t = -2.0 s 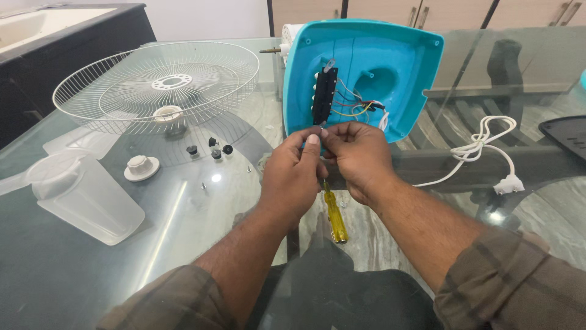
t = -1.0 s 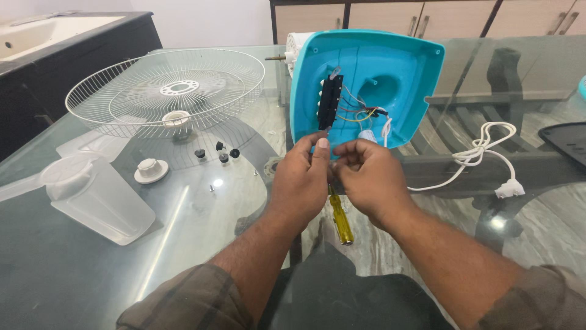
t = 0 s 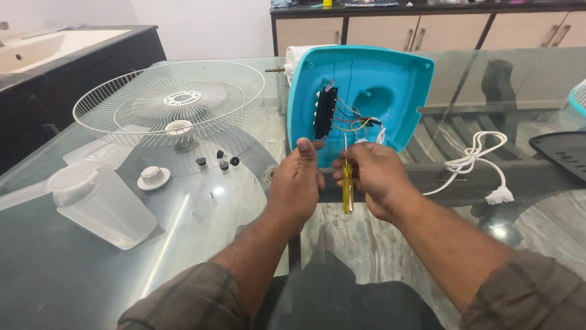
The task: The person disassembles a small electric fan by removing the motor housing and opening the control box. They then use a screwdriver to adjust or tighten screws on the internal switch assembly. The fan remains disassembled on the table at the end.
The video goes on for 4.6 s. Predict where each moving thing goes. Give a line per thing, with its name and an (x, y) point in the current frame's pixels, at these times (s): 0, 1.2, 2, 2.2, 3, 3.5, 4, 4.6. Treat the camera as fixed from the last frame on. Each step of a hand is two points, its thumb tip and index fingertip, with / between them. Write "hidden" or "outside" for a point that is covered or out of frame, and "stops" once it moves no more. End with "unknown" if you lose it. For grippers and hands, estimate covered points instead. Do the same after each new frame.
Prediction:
yellow-handled screwdriver: (348, 179) (341, 147) (342, 145) (341, 147) (341, 181) (340, 181) (341, 179) (344, 183)
left hand: (303, 140)/(322, 148) (337, 153)/(326, 139) (337, 152)/(319, 138) (336, 152)/(328, 139) (313, 144)/(326, 170) (308, 142)/(322, 147) stops
right hand: (347, 149)/(342, 156) (344, 139)/(334, 144) (345, 139)/(334, 143) (344, 139)/(334, 142) (333, 153)/(329, 163) (332, 156)/(326, 166) (334, 153)/(325, 161) (326, 158)/(327, 157)

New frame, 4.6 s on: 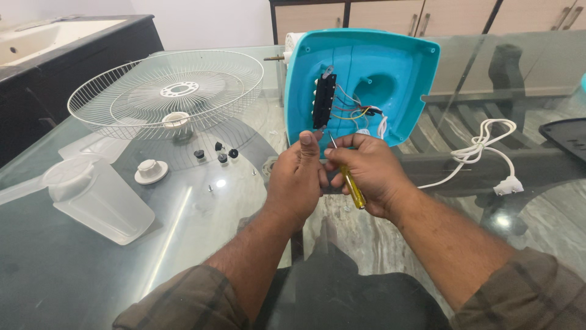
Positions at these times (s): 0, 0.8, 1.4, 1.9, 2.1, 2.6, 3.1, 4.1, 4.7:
yellow-handled screwdriver: (347, 176) (345, 177) (344, 177) (345, 181) (342, 179) (342, 181) (338, 176) (333, 176) (333, 178)
left hand: (306, 134)/(326, 138) (305, 135)/(325, 137) (306, 135)/(328, 143) (338, 157)/(318, 145) (349, 191)/(321, 162) (357, 219)/(341, 178) (355, 209)/(340, 173) (355, 207)/(335, 169) (349, 205)/(334, 167)
right hand: (329, 150)/(329, 149) (332, 150)/(319, 161) (331, 149)/(316, 158) (331, 151)/(317, 158) (328, 148)/(318, 157) (331, 148)/(316, 157) (332, 140)/(334, 144) (335, 156)/(330, 152) (329, 154)/(327, 158)

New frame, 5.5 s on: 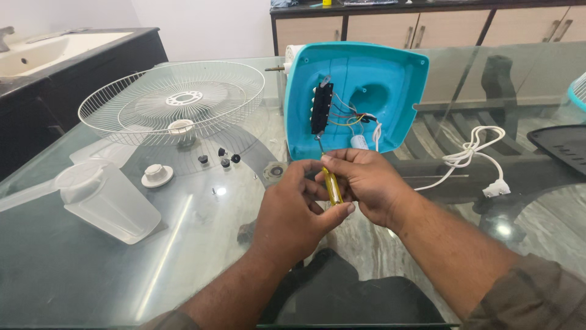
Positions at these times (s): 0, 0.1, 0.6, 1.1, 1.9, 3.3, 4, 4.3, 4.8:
yellow-handled screwdriver: (331, 180) (330, 181) (328, 180) (327, 180) (323, 181) (336, 165) (329, 157) (336, 167) (338, 161)
left hand: (351, 210)/(322, 169) (349, 208)/(319, 168) (334, 192)/(310, 168) (333, 186)/(304, 166) (335, 187)/(301, 165) (298, 157)/(286, 130) (304, 167)/(283, 127) stops
right hand: (329, 157)/(322, 164) (328, 156)/(320, 157) (331, 159)/(326, 166) (321, 158)/(323, 172) (316, 163)/(317, 177) (335, 151)/(332, 160) (330, 159)/(333, 160) (334, 152)/(333, 159) (330, 163)/(341, 159)

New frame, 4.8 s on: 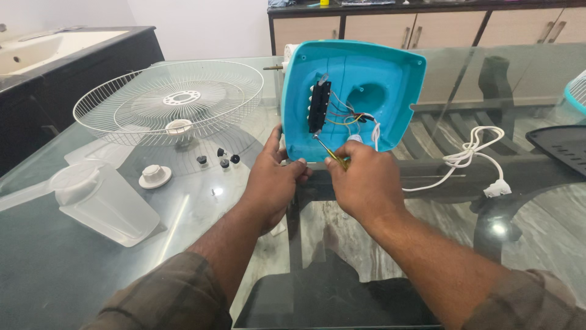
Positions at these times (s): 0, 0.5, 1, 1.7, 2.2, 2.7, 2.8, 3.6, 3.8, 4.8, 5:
left hand: (305, 165)/(283, 124) (306, 164)/(285, 123) (306, 165)/(284, 125) (306, 163)/(286, 125) (308, 165)/(288, 125) (308, 164)/(288, 123) (307, 165)/(287, 124) (305, 165)/(288, 128) stops
right hand: (329, 161)/(340, 157) (332, 149)/(333, 156) (333, 161)/(346, 165) (329, 154)/(337, 143) (333, 156)/(335, 157) (336, 153)/(336, 160) (327, 154)/(336, 159) (337, 152)/(334, 159) (337, 153)/(335, 160) (338, 151)/(339, 158) (325, 158)/(332, 156)

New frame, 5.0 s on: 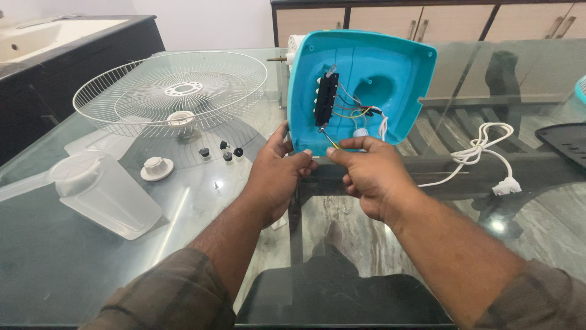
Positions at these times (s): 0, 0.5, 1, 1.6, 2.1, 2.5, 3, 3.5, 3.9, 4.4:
yellow-handled screwdriver: (336, 148) (333, 142) (344, 160) (334, 140) (334, 142) (338, 145) (334, 145) (341, 164) (331, 143) (330, 141)
left hand: (311, 155)/(294, 120) (313, 159)/(296, 120) (313, 157)/(299, 120) (310, 155)/(297, 122) (310, 152)/(292, 120) (310, 152)/(280, 114) (313, 153)/(285, 114) (312, 148)/(287, 116) stops

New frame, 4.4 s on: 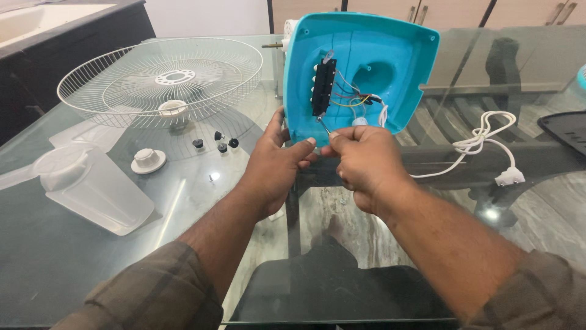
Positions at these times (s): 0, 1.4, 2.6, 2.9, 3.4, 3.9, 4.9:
yellow-handled screwdriver: (330, 133) (444, 107) (433, 115) (433, 115) (381, 154) (359, 167) (388, 78)
small silver screw: (211, 177) (211, 177) (212, 170) (237, 167) (282, 163) (331, 158) (358, 73)
left hand: (313, 143)/(289, 106) (305, 147)/(268, 112) (210, 176)/(205, 164) (209, 179)/(208, 176) (301, 167)/(302, 172) (334, 159)/(337, 172) (296, 125)/(270, 93)
right hand: (333, 136)/(330, 140) (436, 111)/(448, 105) (416, 123)/(420, 120) (414, 123)/(418, 120) (354, 158)/(370, 151) (340, 170)/(341, 157) (368, 74)/(358, 81)

